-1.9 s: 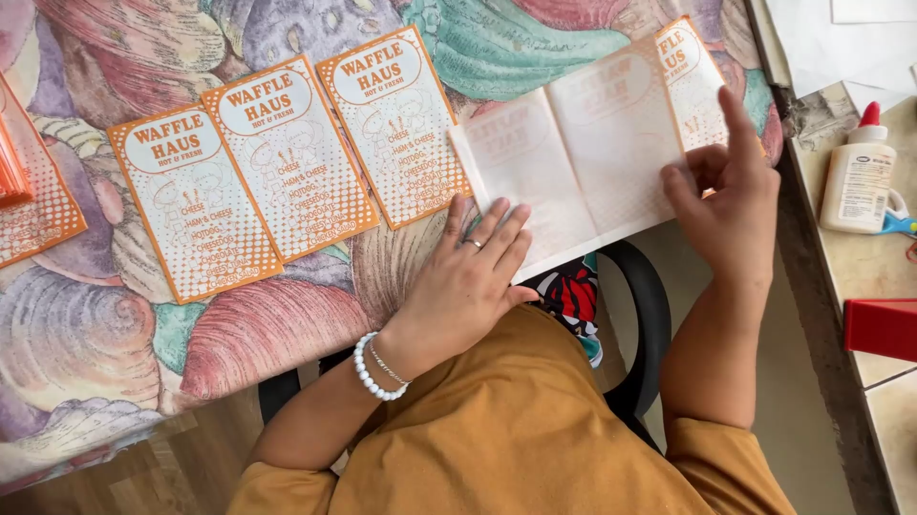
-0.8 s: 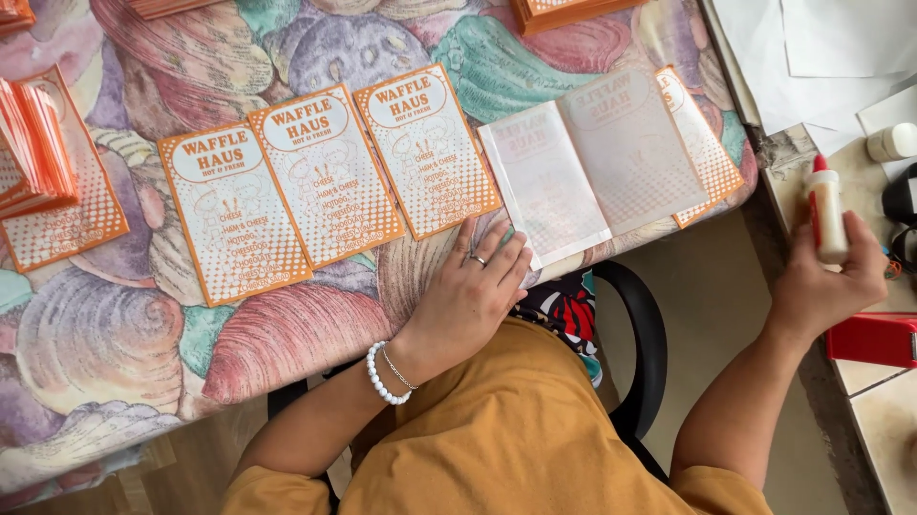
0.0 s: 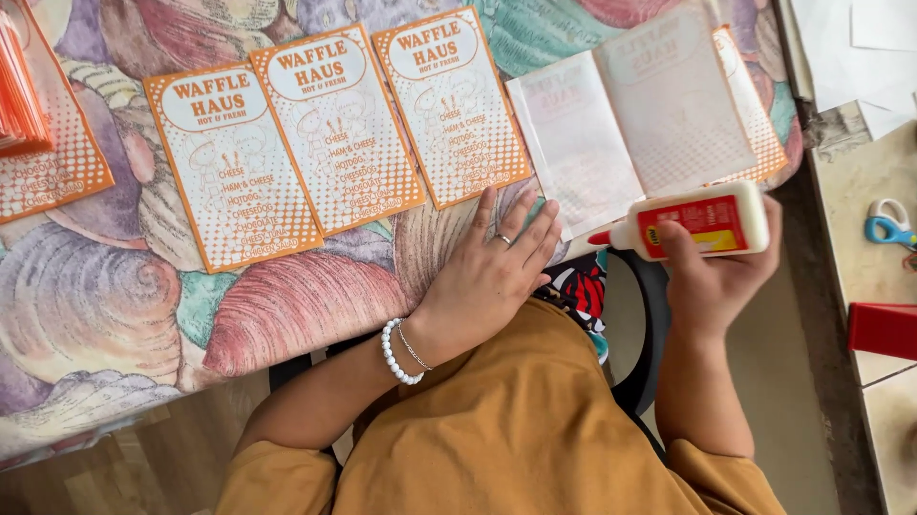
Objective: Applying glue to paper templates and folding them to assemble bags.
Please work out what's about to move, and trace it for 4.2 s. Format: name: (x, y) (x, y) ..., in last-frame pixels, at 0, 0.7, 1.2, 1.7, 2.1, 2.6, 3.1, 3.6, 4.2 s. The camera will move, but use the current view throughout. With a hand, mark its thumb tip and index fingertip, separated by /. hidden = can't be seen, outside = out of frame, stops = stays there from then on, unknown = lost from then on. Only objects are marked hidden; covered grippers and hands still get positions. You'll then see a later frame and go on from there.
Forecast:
white glue bottle with red tip: (691, 225) (643, 235) (685, 224) (721, 212) (717, 215) (745, 230) (674, 231) (728, 228) (754, 217)
left hand: (549, 274)/(561, 224) (542, 269)/(558, 224) (544, 273)/(556, 224) (549, 277)/(557, 223) (549, 277)/(558, 222) (552, 280)/(557, 225) (551, 279)/(559, 223) (558, 282)/(559, 222) (607, 105)/(596, 56)
right hand: (674, 220)/(730, 214) (626, 221)/(684, 209) (674, 204)/(727, 206) (711, 191)/(764, 204) (711, 196)/(762, 207) (739, 211)/(808, 222) (665, 217)/(711, 220) (727, 210)/(784, 218) (755, 198)/(788, 212)

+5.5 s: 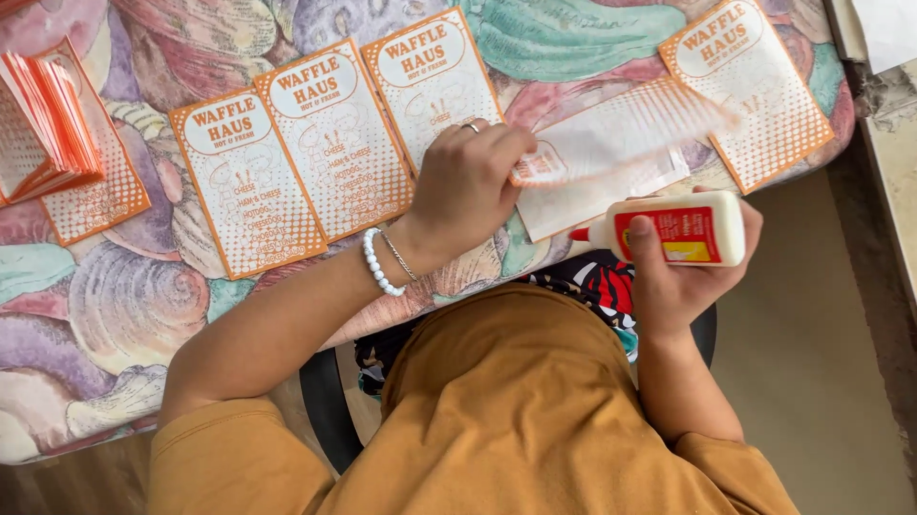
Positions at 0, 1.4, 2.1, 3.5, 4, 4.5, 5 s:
white glue bottle with red tip: (671, 230) (592, 251) (615, 247) (724, 212) (736, 210) (759, 202) (700, 222)
orange and white Waffle Haus paper template: (609, 154) (565, 161) (576, 158) (570, 165) (574, 163) (570, 165) (586, 164)
left hand: (504, 171)/(527, 154) (516, 185)/(580, 124) (523, 176)/(554, 109) (482, 204)/(497, 221) (482, 205)/(497, 219) (481, 205)/(494, 220) (519, 189)/(497, 208)
right hand: (642, 215)/(706, 205) (582, 235)/(645, 225) (606, 227)/(668, 224) (715, 191)/(801, 206) (727, 186)/(812, 205) (750, 180)/(845, 201) (683, 201)/(753, 202)

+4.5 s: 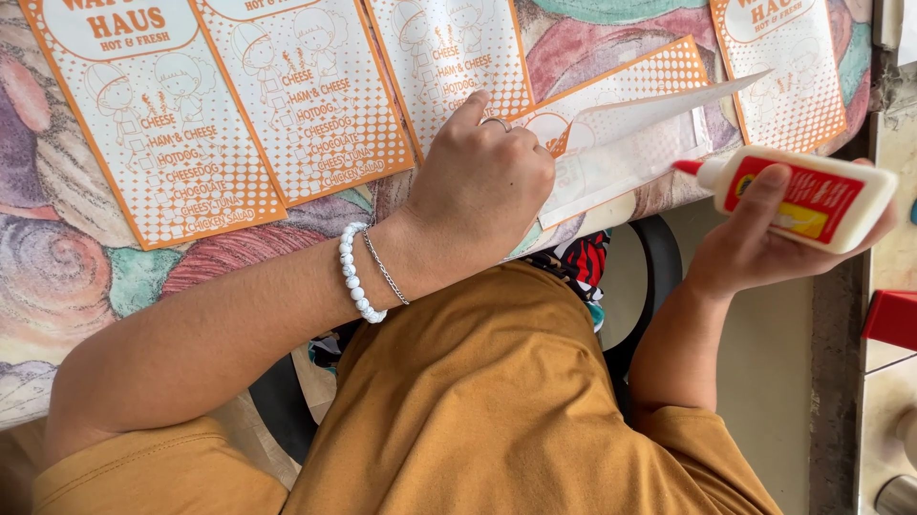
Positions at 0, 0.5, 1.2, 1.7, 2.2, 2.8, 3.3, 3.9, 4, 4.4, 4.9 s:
white glue bottle with red tip: (800, 196) (760, 221) (904, 178) (916, 148) outside outside stops
orange and white Waffle Haus paper template: (619, 134) (642, 137) (728, 160) (643, 162) (669, 234) (671, 257) (662, 267) (645, 288) (641, 282) (653, 290) (678, 241)
left hand: (501, 172)/(515, 192) (558, 159)/(526, 180) (688, 247)/(613, 209) (658, 140)/(688, 43) (667, 204)/(655, 188) (666, 249)/(645, 206) (641, 240)/(637, 227) (627, 256)/(631, 241) (615, 257)/(617, 241) (621, 257)/(614, 246) (565, 244)/(550, 245)
right hand: (786, 169)/(893, 206) (742, 193)/(818, 202) (912, 194)/outside outside (863, 126)/outside (716, 227)/(894, 167) (718, 232)/(909, 165) (698, 265)/(695, 249) (714, 228)/(703, 239) (674, 274)/(791, 201) (730, 178)/(837, 117)

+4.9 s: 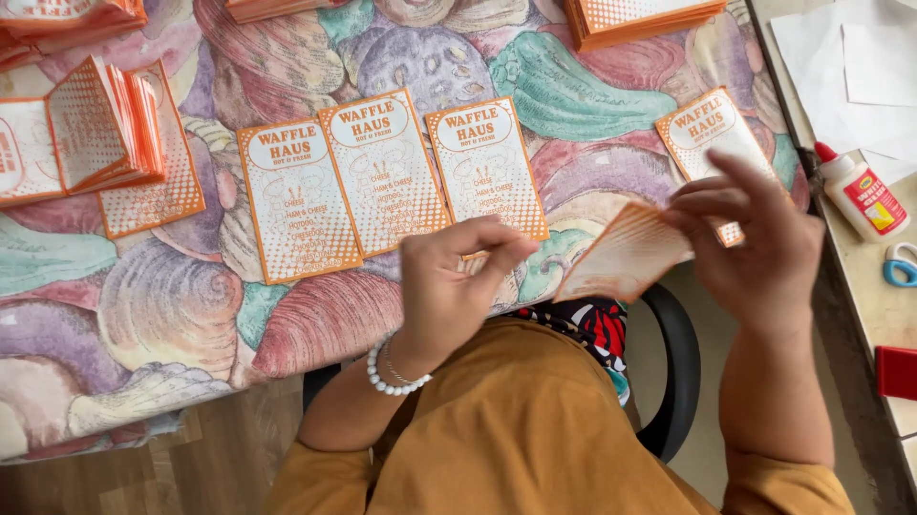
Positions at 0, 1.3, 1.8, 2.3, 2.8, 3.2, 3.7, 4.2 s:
orange and white Waffle Haus paper template: (628, 253) (607, 243) (599, 230) (599, 234) (599, 234) (596, 232) (590, 213) (570, 224)
left hand: (536, 236)/(529, 242) (568, 223)/(566, 215) (509, 208)/(505, 199) (509, 212)/(505, 205) (507, 207)/(503, 205) (508, 205)/(504, 199) (525, 207)/(521, 208) (503, 201)/(497, 205)
right hand: (656, 210)/(700, 164) (635, 263)/(693, 142) (706, 200)/(784, 147) (714, 203)/(796, 155) (712, 208)/(792, 152) (710, 206)/(782, 152) (651, 245)/(684, 178) (637, 197)/(642, 200)

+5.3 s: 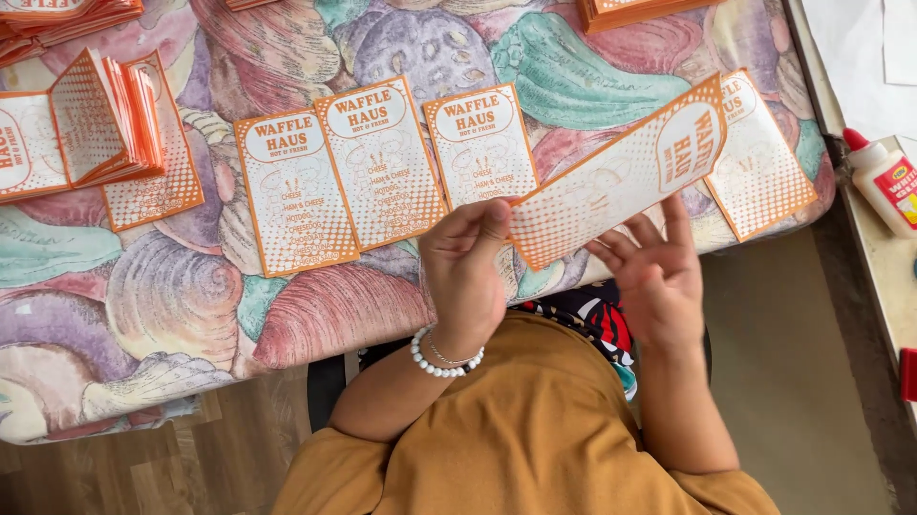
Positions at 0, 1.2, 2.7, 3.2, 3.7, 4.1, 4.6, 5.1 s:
white glue bottle with red tip: (888, 185) (888, 185) (888, 185) (780, 210) (671, 236) (582, 257) (592, 256) (605, 253)
orange and white Waffle Haus paper template: (619, 175) (746, 139) stops
orange and white Waffle Haus paper template: (481, 154) (587, 171) (574, 188) (567, 184) (560, 161) stops
left hand: (504, 206)/(510, 202) (578, 228)/(572, 224) (515, 283)/(517, 244) (498, 287)/(510, 253) (505, 296)/(512, 249) (495, 294)/(507, 254) stops
right hand: (658, 260)/(683, 181) (621, 254)/(637, 228) unknown

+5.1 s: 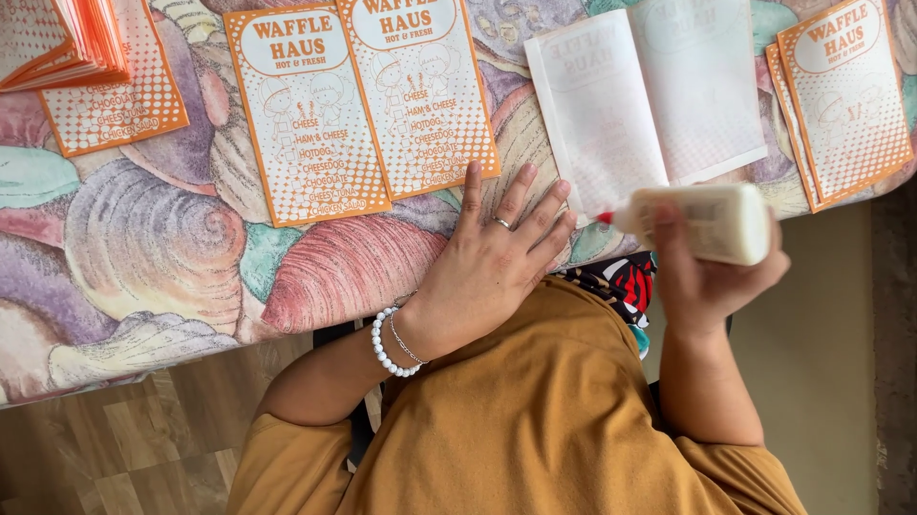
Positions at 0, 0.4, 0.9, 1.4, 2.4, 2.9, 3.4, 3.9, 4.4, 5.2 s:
white glue bottle with red tip: (692, 222) (705, 224) (731, 212) (789, 201) (774, 244) (914, 239) outside outside (726, 198) (696, 199)
orange and white Waffle Haus paper template: (648, 103) (648, 103) (648, 99) (655, 100) (674, 116) (661, 100) (634, 96) (665, 58) (659, 107) (649, 103)
left hand: (552, 263)/(573, 215) (553, 262)/(573, 216) (552, 262)/(572, 216) (553, 260)/(573, 216) (594, 172)/(625, 161) (596, 171)/(626, 118) (620, 27)/outside (586, 68)/outside (561, 109)/(569, 91) (551, 115)/(563, 126)
right hand: (664, 216)/(754, 223) (683, 210)/(764, 209) (709, 199)/(792, 205) (757, 183)/(825, 196) (720, 218)/(786, 215) (867, 222)/outside outside outside (682, 199)/(752, 186) (686, 202)/(773, 203)

